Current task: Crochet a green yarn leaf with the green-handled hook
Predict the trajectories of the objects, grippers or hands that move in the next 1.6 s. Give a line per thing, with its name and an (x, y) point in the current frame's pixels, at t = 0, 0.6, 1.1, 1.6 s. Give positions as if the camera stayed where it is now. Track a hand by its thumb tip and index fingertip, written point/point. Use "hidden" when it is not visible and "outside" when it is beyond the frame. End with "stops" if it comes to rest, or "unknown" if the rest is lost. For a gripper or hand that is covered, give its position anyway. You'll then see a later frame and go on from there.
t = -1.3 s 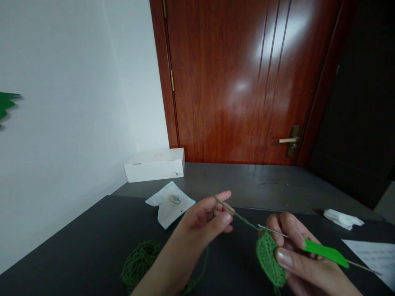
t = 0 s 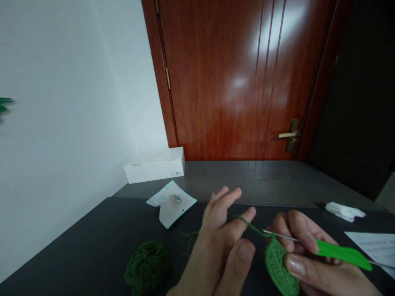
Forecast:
green-handled crochet hook: (333, 252) (351, 282) (323, 235) (355, 250)
large green crocheted leaf in progress: (281, 267) (281, 283) (285, 291) (282, 291)
left hand: (244, 246)/(250, 221) (281, 273)/(257, 212) outside/(275, 236) outside/(265, 227)
right hand: (294, 260)/(310, 257) (325, 247)/(301, 280) (293, 211)/(322, 274) (319, 223)/outside

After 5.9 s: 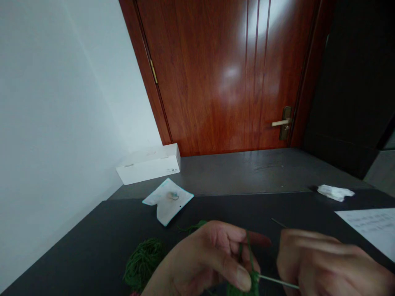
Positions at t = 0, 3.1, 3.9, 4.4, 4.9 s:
green-handled crochet hook: (290, 285) hidden hidden (348, 255) (338, 247)
large green crocheted leaf in progress: (246, 286) hidden hidden (270, 281) (271, 281)

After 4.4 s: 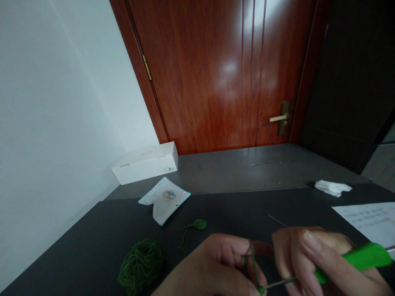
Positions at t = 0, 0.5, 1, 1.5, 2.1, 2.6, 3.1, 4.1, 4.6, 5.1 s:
green-handled crochet hook: (346, 265) (334, 255) (291, 239) (294, 237) (290, 239) (356, 282) (346, 277) (329, 268) (328, 260) (326, 253)
large green crocheted leaf in progress: (260, 291) (262, 291) (260, 290) (248, 294) (244, 291) (241, 294) (240, 293) (227, 282) (237, 292) (240, 263)
left hand: outside/(265, 293) outside/(268, 291) outside/(283, 281) outside/(281, 278) (264, 292)/(262, 240) outside/(278, 269) outside/(276, 264) (250, 281)/(262, 230) outside/(276, 252) (262, 284)/(256, 224)
right hand: (296, 236)/outside (284, 225)/outside (261, 215)/(280, 261) (261, 215)/(280, 261) (258, 215)/(272, 251) (313, 256)/outside unknown

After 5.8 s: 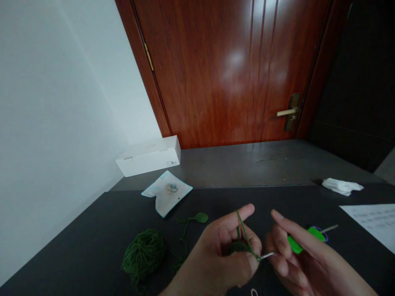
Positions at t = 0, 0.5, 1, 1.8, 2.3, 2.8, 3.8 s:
green-handled crochet hook: (301, 241) (322, 259) (356, 289) (326, 246) (342, 260) (363, 277) (295, 244)
large green crocheted leaf in progress: (242, 249) (238, 283) (239, 282) (237, 276) (240, 282) (241, 287) (247, 241)
left hand: (264, 268)/(257, 208) (259, 285)/(275, 238) (262, 286)/(275, 244) (260, 272)/(271, 231) (258, 284)/(277, 244) (267, 293)/(274, 245) (264, 249)/(244, 198)

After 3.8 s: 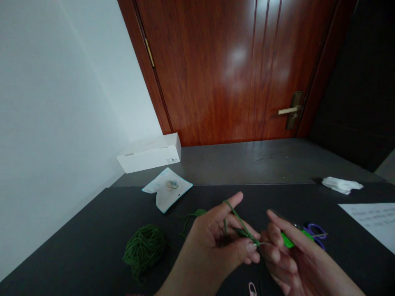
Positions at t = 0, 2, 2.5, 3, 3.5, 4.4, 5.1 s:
green-handled crochet hook: (293, 239) hidden (299, 238) (305, 237) (330, 247) (351, 273) (296, 234)
large green crocheted leaf in progress: (245, 236) (254, 282) (253, 275) (253, 271) (253, 265) (254, 267) (253, 279)
left hand: (262, 243)/(243, 195) (268, 284)/(262, 220) (265, 273)/(255, 211) (263, 260)/(244, 204) (279, 277)/(233, 200) (264, 267)/(239, 200) (265, 272)/(249, 206)

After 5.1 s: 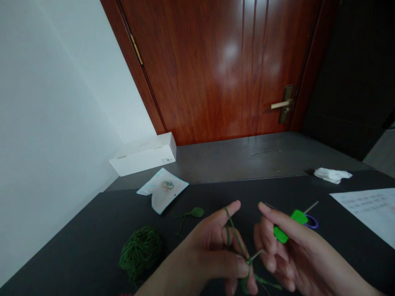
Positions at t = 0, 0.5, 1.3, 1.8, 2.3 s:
green-handled crochet hook: (287, 229) (327, 246) (311, 236) (295, 236) (297, 247)
large green crocheted leaf in progress: (246, 278) (247, 287) (246, 279) (249, 246) (242, 237)
left hand: (256, 270)/(242, 203) (255, 294)/(267, 231) (260, 265)/(240, 204) (241, 245)/(218, 186) (235, 236)/(205, 195)
right hand: (253, 206)/(267, 247) (281, 217)/(281, 295) (273, 212)/(286, 274) (270, 210)/(272, 240) (273, 215)/(274, 240)

